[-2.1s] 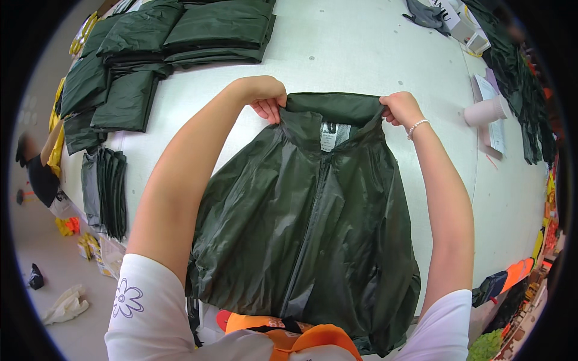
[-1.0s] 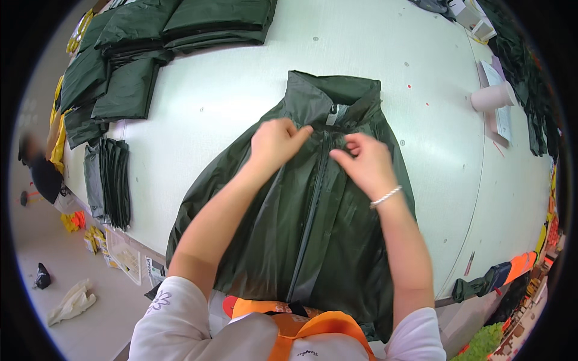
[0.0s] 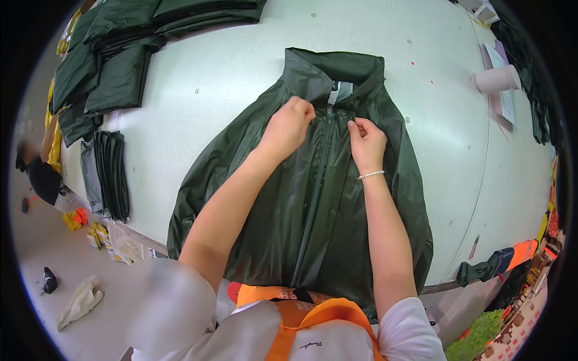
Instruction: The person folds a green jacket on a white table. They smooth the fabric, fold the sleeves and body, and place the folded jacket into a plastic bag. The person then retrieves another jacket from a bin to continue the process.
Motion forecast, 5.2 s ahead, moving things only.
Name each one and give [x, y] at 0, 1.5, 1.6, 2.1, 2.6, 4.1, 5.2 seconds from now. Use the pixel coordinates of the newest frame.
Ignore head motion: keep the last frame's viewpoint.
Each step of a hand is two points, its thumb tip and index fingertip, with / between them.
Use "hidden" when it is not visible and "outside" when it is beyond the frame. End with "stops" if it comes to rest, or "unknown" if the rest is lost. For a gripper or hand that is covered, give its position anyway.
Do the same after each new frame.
dark green rain jacket: [312, 185] [300, 191] [299, 193] [300, 204] [290, 212] [294, 188] [293, 189]
left hand: [308, 114]/[307, 111] [308, 114]/[297, 121] [309, 152]/[295, 156] [303, 199]/[303, 207] [296, 215]/[292, 205] [302, 213]/[284, 209] [296, 217]/[289, 206]
right hand: [350, 123]/[352, 122] [318, 122]/[319, 116] [320, 147]/[322, 125] [315, 207]/[318, 202] [311, 204]/[315, 201] [309, 225]/[313, 219] [294, 218]/[302, 218]

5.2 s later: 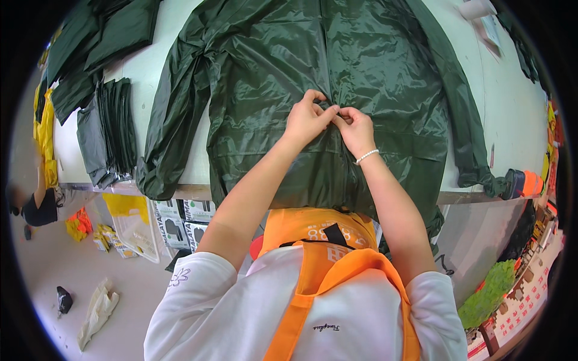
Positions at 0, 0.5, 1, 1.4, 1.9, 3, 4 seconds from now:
dark green rain jacket: [327, 81] [331, 83] [334, 87] [333, 92] [330, 83] [332, 91] [336, 106]
left hand: [334, 109]/[323, 103] [340, 131]/[345, 124] [340, 129]/[347, 118] [328, 137]/[316, 134] [325, 130]/[321, 138] [310, 174]/[311, 188] [349, 215]/[345, 205]
right hand: [331, 114]/[337, 116] [343, 156]/[342, 150] [364, 158]/[360, 159] [336, 152]/[340, 150] [331, 148]/[335, 148] [380, 222]/[386, 222] [359, 218]/[362, 212]

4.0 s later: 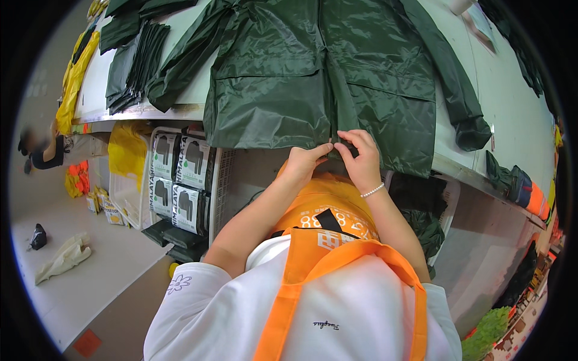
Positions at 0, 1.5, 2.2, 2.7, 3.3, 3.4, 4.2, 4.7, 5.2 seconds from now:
dark green rain jacket: [322, 41] [330, 46] [331, 45] [333, 43] [334, 44] [339, 43] [326, 42] stops
small thread snips: [493, 138] [497, 148] [365, 142] [369, 136] [368, 136] [372, 136] [483, 167] stops
left hand: [329, 146]/[327, 139] [329, 145]/[329, 139] [338, 131]/[341, 126] [350, 135]/[352, 134] [347, 134]/[349, 130] [349, 134]/[349, 128] [310, 144]/[314, 139] [323, 150]/[319, 145] [319, 141]/[315, 137]
right hand: [340, 146]/[342, 136] [495, 151]/[496, 151] [356, 148]/[365, 140] [360, 137]/[367, 135] [359, 137]/[366, 136] [361, 138]/[367, 136] [466, 135]/[469, 133] [336, 144]/[335, 134] [327, 156]/[320, 140]

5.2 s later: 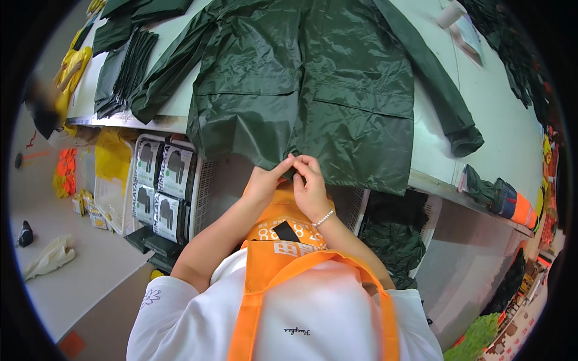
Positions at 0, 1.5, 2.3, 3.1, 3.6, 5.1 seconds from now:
dark green rain jacket: [304, 61] [359, 231] [328, 54] [292, 60] [290, 56] [285, 59]
left hand: [289, 160]/[286, 155] [138, 336]/[203, 331] [161, 168]/[167, 133] [132, 65]/[134, 63] [166, 66]/[163, 63] [218, 60]/[200, 49]
right hand: [297, 174]/[290, 159] [332, 130]/[321, 119] unknown

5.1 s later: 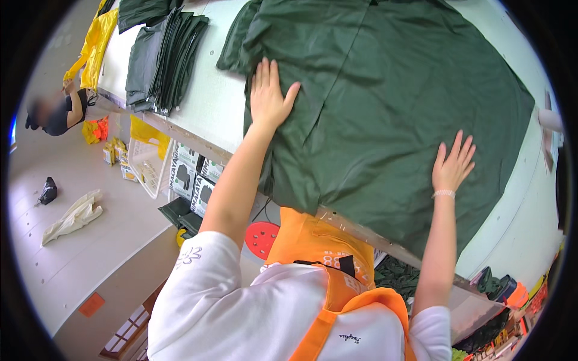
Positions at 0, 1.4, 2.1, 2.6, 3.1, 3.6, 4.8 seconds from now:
dark green rain jacket: [379, 104] [384, 132] [394, 136] [409, 162] [401, 135] [397, 115] [373, 124]
left hand: [298, 85]/[273, 61] [243, 174]/[248, 171] [227, 156]/[237, 154] [190, 152]/[206, 141] [187, 75]/[220, 68] [246, 106]/[243, 103] [237, 104]/[233, 106]
right hand: [443, 144]/[461, 132] [456, 251]/[469, 249] [422, 261]/[448, 242] [467, 290]/[474, 283] [508, 242]/[506, 236] [488, 226]/[486, 228] [362, 209]/[368, 223]

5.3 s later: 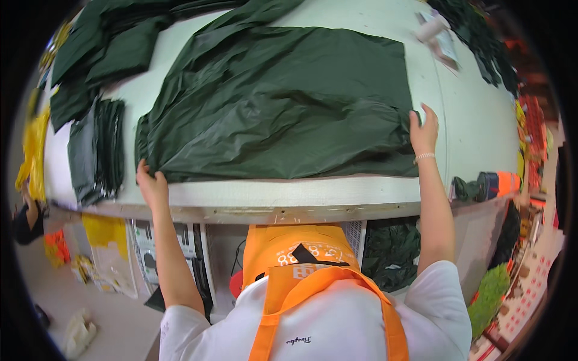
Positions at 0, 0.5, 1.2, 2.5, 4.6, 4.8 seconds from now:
dark green rain jacket: [284, 108] [306, 106] [313, 106] [302, 103] [284, 150] [262, 145]
left hand: [153, 173]/[143, 161] [275, 125]/[269, 98] [272, 128]/[265, 100] [271, 127]/[265, 98] [213, 198]/[198, 189] [219, 197]/[204, 188]
right hand: [413, 111]/[424, 105] [435, 141]/[433, 150] [405, 162]/[398, 167] [427, 151]/[432, 146] [372, 128]/[374, 127] [219, 45]/[222, 44]

